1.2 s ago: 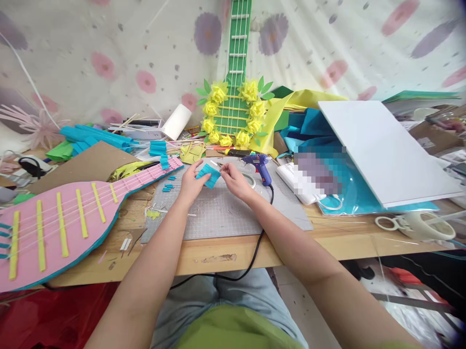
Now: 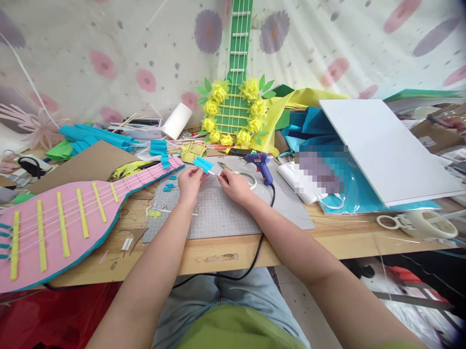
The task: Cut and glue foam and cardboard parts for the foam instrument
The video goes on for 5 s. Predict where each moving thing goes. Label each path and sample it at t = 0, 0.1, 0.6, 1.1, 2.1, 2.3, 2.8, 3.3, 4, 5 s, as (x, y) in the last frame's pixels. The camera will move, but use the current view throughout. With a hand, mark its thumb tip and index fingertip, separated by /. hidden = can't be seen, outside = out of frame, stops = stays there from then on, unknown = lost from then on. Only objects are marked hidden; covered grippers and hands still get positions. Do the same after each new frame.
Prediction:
blue crepe paper piece: (204, 165) (202, 166) (213, 174) stops
short white stick: (212, 174) (213, 170) (206, 167) (203, 165) (212, 169) (213, 169) (213, 169) (214, 171) (215, 171) (205, 162)
blue hot glue gun: (261, 165) (261, 165) (261, 165) (255, 166) (241, 167) (241, 166) (242, 166) (243, 166) (243, 165) (257, 158)
left hand: (202, 168)/(202, 169) (200, 170)/(198, 168) (212, 169)/(212, 172) (209, 169)/(209, 171) (217, 174)/(216, 175) (217, 174)/(217, 175) (218, 174)/(217, 176) (218, 175)/(218, 176) (219, 175)/(218, 176) (210, 168)/(209, 169)
right hand: (219, 176)/(220, 179) (219, 175)/(221, 179) (221, 168)/(223, 170) unknown

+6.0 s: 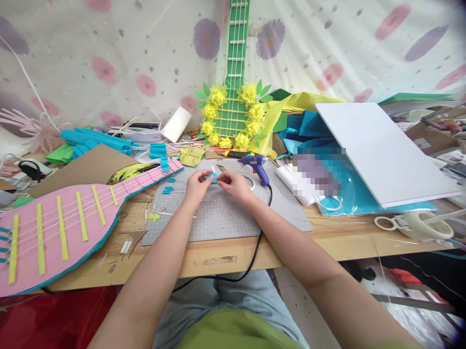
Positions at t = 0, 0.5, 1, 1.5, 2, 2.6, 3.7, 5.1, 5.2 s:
blue crepe paper piece: (213, 178) (204, 165) (209, 167) (204, 168) (203, 172) (204, 173) (205, 172) (217, 168) (219, 167)
left hand: (213, 176)/(211, 173) (204, 172)/(201, 172) (209, 173)/(205, 174) (206, 174)/(204, 173) (205, 175)/(206, 173) (206, 175)/(207, 173) (211, 175)/(206, 172) (215, 174)/(205, 171) (215, 172)/(209, 170)
right hand: (218, 182)/(218, 182) (222, 175)/(222, 177) (221, 179)/(219, 180) (221, 179)/(220, 181) (221, 180)/(220, 182) (221, 181)/(220, 183) (221, 185)/(219, 187) (222, 174)/(225, 178) (223, 173)/(226, 177)

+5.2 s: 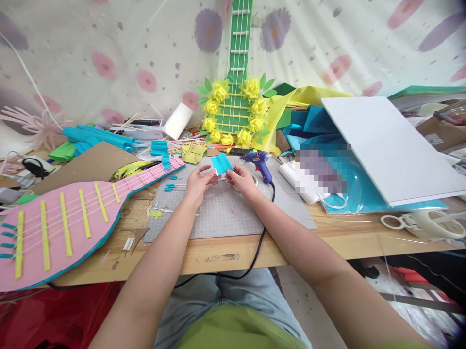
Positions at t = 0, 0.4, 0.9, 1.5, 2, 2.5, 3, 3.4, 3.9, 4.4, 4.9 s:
left hand: (217, 169)/(210, 167) (205, 165)/(205, 166) (218, 169)/(218, 173) (218, 167)/(220, 170) (220, 171)/(218, 170) (217, 171)/(214, 168) (217, 172)/(201, 172) (218, 172)/(200, 173) (219, 172)/(202, 175) (218, 171)/(204, 174) (221, 171)/(206, 175)
right hand: (225, 171)/(228, 174) (230, 165)/(231, 166) (223, 170)/(224, 172) (219, 177)/(225, 171) (221, 174)/(223, 172) (223, 169)/(222, 174) (221, 170)/(221, 175) (221, 170)/(221, 175) (217, 179)/(220, 174) stops

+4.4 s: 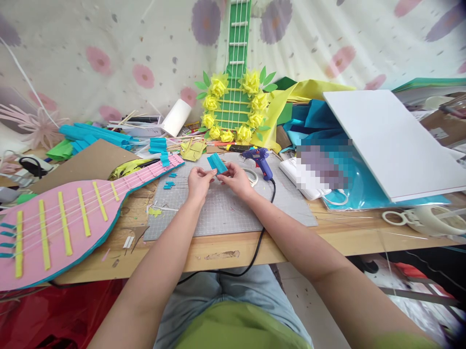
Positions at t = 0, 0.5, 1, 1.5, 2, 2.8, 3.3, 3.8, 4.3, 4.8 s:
blue crepe paper piece: (217, 164) (219, 163) (221, 163) (216, 167) (211, 168) (218, 168) (220, 165) (204, 162) (194, 160) (196, 165)
white-handled scissors: (249, 174) (249, 174) (249, 174) (249, 174) (249, 174) (249, 174) (249, 174) (236, 174) (237, 166) (230, 173)
left hand: (218, 168)/(203, 172) (220, 169)/(206, 172) (221, 170)/(206, 173) (222, 172)/(209, 173) (222, 172)/(213, 171) (219, 174)/(205, 173) (222, 171)/(209, 170) (207, 168)/(200, 168) (197, 166)/(190, 166) (197, 169)/(191, 167)
right hand: (216, 177)/(221, 171) (218, 177)/(225, 169) (219, 179)/(227, 168) (221, 178)/(227, 167) (221, 175)/(225, 168) (218, 183)/(218, 163) (222, 167)/(223, 167) (237, 178)/(240, 171) (237, 171)/(241, 166) (225, 185)/(231, 171)

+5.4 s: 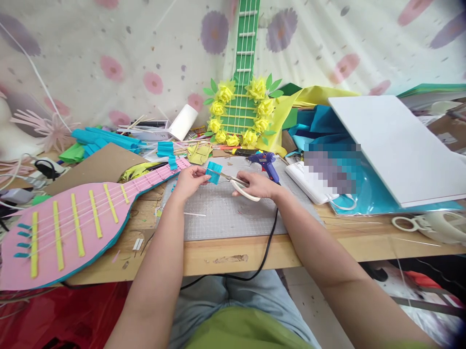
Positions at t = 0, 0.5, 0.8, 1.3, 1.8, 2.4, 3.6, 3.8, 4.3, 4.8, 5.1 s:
blue crepe paper piece: (213, 173) (213, 173) (214, 173) (213, 174) (215, 171) (231, 175) (227, 180) (227, 181) (228, 176) stops
white-handled scissors: (237, 183) (239, 182) (238, 183) (237, 182) (239, 175) (233, 168) stops
left hand: (214, 177)/(207, 175) (216, 177)/(208, 175) (215, 178)/(209, 176) (215, 178)/(207, 176) (215, 173)/(207, 171) (231, 179)/(217, 171) (225, 179)/(220, 173) (225, 176)/(221, 173) (226, 175)/(217, 171) stops
right hand: (231, 194)/(240, 186) (232, 191)/(243, 187) (232, 191)/(242, 186) (233, 190)/(244, 186) (242, 177)/(244, 172) (223, 176)/(224, 175) (228, 176)/(224, 179) (229, 177)/(226, 180) (232, 174)/(235, 171) (227, 170)/(230, 175) (228, 171)/(233, 175)

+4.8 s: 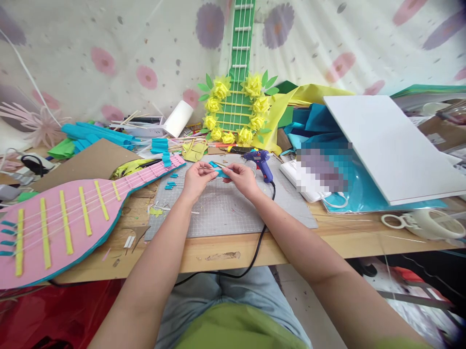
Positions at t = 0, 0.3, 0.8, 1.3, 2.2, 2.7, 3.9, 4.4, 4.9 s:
left hand: (220, 172)/(210, 168) (221, 172)/(208, 168) (221, 172)/(208, 169) (222, 175)/(210, 171) (223, 174)/(222, 170) (224, 174)/(220, 172) stops
right hand: (220, 168)/(224, 173) (221, 169)/(227, 173) (222, 166)/(226, 173) (221, 170)/(224, 176) (223, 174)/(223, 176) (222, 174)/(224, 176) (219, 175)/(228, 167) (223, 171)/(229, 162) (224, 171)/(229, 161)

